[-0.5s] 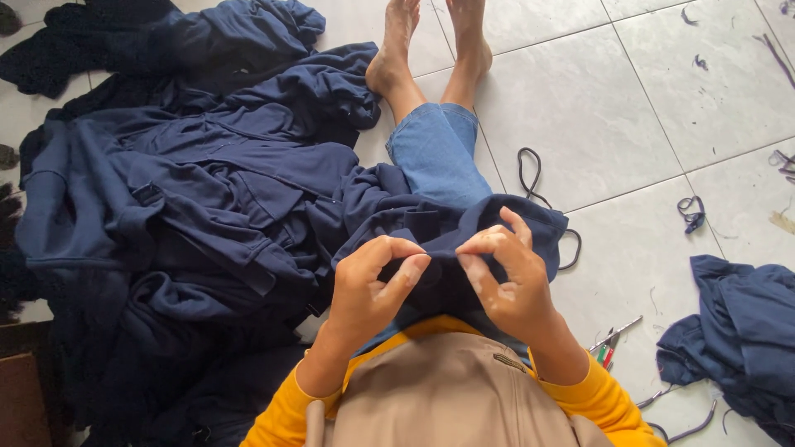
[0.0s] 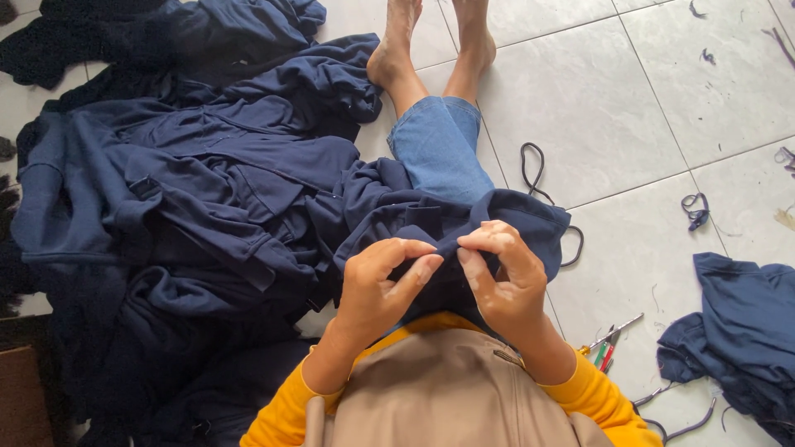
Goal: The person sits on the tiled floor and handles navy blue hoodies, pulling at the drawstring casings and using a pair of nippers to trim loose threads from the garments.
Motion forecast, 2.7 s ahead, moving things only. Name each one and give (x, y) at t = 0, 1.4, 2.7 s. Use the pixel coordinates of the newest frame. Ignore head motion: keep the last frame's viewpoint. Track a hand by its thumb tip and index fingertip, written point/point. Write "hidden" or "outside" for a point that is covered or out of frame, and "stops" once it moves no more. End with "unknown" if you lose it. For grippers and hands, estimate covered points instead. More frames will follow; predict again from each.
navy blue hoodie with drawstring: (445, 242) (464, 275) (459, 266)
left hand: (434, 257)/(434, 249) (366, 256)/(376, 253) (485, 260)/(494, 243)
right hand: (459, 248)/(461, 242) (626, 212)/(629, 204) (515, 246)/(520, 244)

